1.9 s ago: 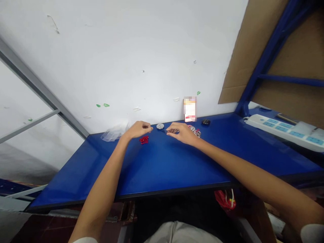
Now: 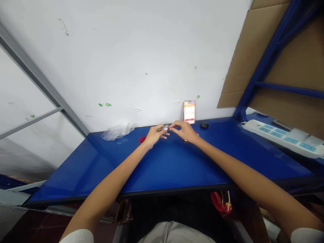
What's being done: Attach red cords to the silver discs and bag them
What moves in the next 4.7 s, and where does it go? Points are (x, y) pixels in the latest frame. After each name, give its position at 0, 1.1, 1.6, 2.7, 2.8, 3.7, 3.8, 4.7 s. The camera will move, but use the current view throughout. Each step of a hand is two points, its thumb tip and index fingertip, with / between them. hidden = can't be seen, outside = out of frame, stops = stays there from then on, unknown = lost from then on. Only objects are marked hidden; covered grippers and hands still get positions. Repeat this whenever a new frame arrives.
silver disc: (166, 128) (167, 132) (170, 127) (157, 121) (158, 123) (160, 127) stops
silver disc: hidden hidden hidden hidden hidden (181, 131) (181, 132) (165, 130)
red cord loop: (170, 127) (167, 130) (156, 124) hidden hidden hidden hidden hidden
left hand: (169, 129)/(169, 129) (168, 130)/(167, 133) (155, 129)/(155, 129) (157, 122)/(155, 120) (158, 123)/(157, 123) (167, 137)/(170, 140) (167, 138)/(170, 141) (168, 131)/(168, 131)
right hand: (171, 128)/(170, 129) (170, 133)/(167, 130) (168, 132)/(168, 123) (177, 124)/(173, 117) (180, 124)/(175, 119) (183, 129)/(180, 130) (184, 130)/(181, 130) (170, 130)/(170, 131)

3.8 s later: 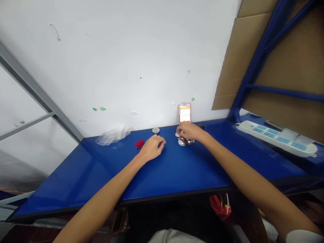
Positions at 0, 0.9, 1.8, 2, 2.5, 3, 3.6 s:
silver disc: (178, 134) (161, 133) (163, 137) (163, 140) (163, 141) (165, 134) (165, 136)
red cord loop: hidden (165, 133) (165, 138) (163, 138) (165, 140) (149, 131) (136, 145)
left hand: (164, 141)/(166, 143) (164, 134)/(164, 133) (163, 136)/(165, 140) (164, 138)/(163, 142) (163, 141)/(165, 141) (148, 132)/(147, 131) (139, 138)/(140, 141)
right hand: (180, 132)/(178, 133) (166, 132)/(166, 133) (165, 142)/(161, 134) (165, 144)/(159, 138) (162, 151)/(154, 136) (164, 140)/(161, 130) (165, 142)/(161, 131)

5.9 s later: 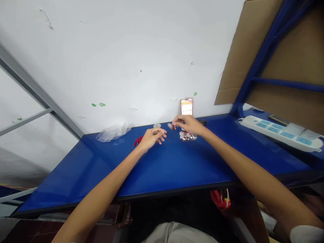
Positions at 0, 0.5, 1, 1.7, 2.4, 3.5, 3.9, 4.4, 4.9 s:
silver disc: (171, 126) (165, 131) (163, 132) (168, 126) (165, 129) (158, 126) stops
silver disc: hidden hidden hidden hidden hidden hidden (184, 128) (179, 126) (163, 131)
red cord loop: (174, 128) (167, 129) (165, 130) (153, 122) hidden hidden hidden hidden hidden
red cord loop: hidden hidden hidden hidden hidden hidden hidden (182, 127) (165, 130)
left hand: (165, 132)/(167, 133) (166, 132)/(167, 133) (164, 135)/(163, 136) (153, 124)/(153, 127) (155, 130)/(152, 134) (153, 124)/(151, 128) (158, 130)/(160, 130) (158, 132)/(161, 134) (167, 133)/(165, 132)
right hand: (174, 124)/(173, 126) (166, 129)/(165, 130) (164, 139)/(159, 128) (167, 133)/(163, 122) (164, 136)/(162, 125) (182, 122)/(177, 123) (187, 125)/(181, 126) (182, 125)/(180, 126) (166, 131)/(164, 130)

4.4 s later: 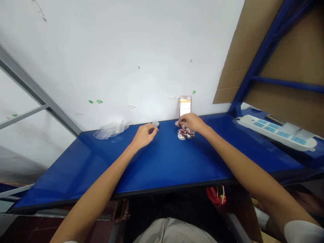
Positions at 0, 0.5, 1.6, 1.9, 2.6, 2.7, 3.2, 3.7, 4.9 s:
silver disc: (178, 124) (161, 129) (165, 124) (163, 125) (151, 125) (152, 122) (156, 124) stops
silver disc: hidden hidden hidden hidden hidden hidden hidden (180, 132) (162, 130)
red cord loop: (180, 125) (163, 127) (136, 138) hidden hidden hidden hidden hidden hidden
left hand: (156, 130)/(159, 132) (164, 131)/(163, 130) (137, 136)/(137, 136) (150, 128)/(149, 130) (150, 124)/(148, 128) (151, 123)/(149, 127) (154, 125)/(151, 131) (157, 126)/(153, 133) (163, 131)/(162, 134)
right hand: (181, 123)/(178, 124) (164, 129)/(162, 128) (166, 130)/(164, 120) (163, 132)/(160, 121) (170, 124)/(169, 115) (171, 124)/(168, 115) (180, 126)/(176, 126) (182, 136)/(182, 136) (162, 137)/(158, 126)

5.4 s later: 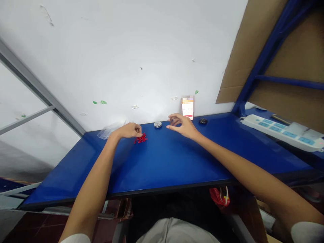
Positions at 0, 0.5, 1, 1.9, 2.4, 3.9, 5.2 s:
silver disc: (170, 122) (166, 125) (166, 126) (158, 124) (158, 124) hidden hidden
silver disc: hidden hidden hidden hidden (186, 128) (161, 129) (164, 126)
red cord loop: hidden hidden hidden hidden (187, 130) (164, 130) hidden
left hand: (140, 136)/(140, 137) (139, 139)/(137, 139) (162, 128)/(161, 131) (156, 122)/(153, 127) (159, 128)/(156, 134) (162, 131)/(161, 133) (163, 128)/(161, 132)
right hand: (167, 127)/(168, 118) (166, 131)/(165, 122) (164, 133)/(164, 123) (186, 118)/(182, 118) (191, 127)/(187, 128) (162, 137)/(160, 126) (162, 134)/(161, 122)

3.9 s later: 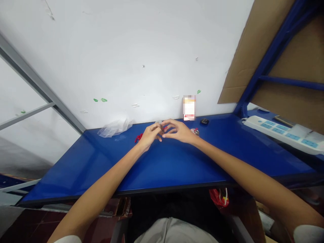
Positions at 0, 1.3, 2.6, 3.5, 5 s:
silver disc: hidden hidden (182, 133) (168, 127) (167, 126)
red cord loop: hidden hidden (183, 129) (170, 127) hidden
left hand: (163, 130)/(162, 132) (164, 127)/(162, 131) (158, 127)/(154, 133) (170, 130)/(170, 130) (152, 125)/(151, 128)
right hand: (163, 137)/(161, 126) (163, 134)/(162, 121) (181, 135)/(181, 129) (170, 127)/(169, 126) (167, 132)/(165, 121)

